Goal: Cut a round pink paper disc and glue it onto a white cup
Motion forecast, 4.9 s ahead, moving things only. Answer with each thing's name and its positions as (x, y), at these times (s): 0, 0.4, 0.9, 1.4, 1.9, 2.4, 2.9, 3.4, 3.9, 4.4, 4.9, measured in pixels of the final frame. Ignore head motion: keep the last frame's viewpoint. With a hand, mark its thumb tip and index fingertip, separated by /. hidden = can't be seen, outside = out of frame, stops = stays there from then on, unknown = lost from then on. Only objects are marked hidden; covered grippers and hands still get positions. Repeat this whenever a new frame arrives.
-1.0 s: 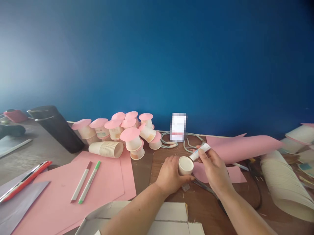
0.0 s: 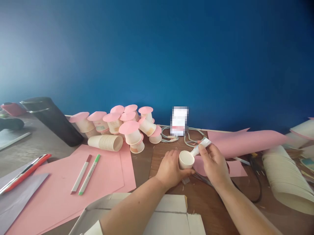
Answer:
small white glue bottle: (201, 147) (200, 147) (198, 146) (197, 146) (194, 148) (189, 149) (192, 148) (190, 150) (201, 146) (196, 149) (194, 151)
right hand: (201, 145)/(198, 142) (200, 145)/(198, 142) (197, 143)/(196, 141) (197, 143)/(194, 139) (191, 150)/(191, 142) (187, 153)/(186, 144) (190, 152)/(189, 143) (189, 155)/(187, 146) (202, 143)/(197, 140) (193, 152)/(192, 144) (192, 154)/(191, 145)

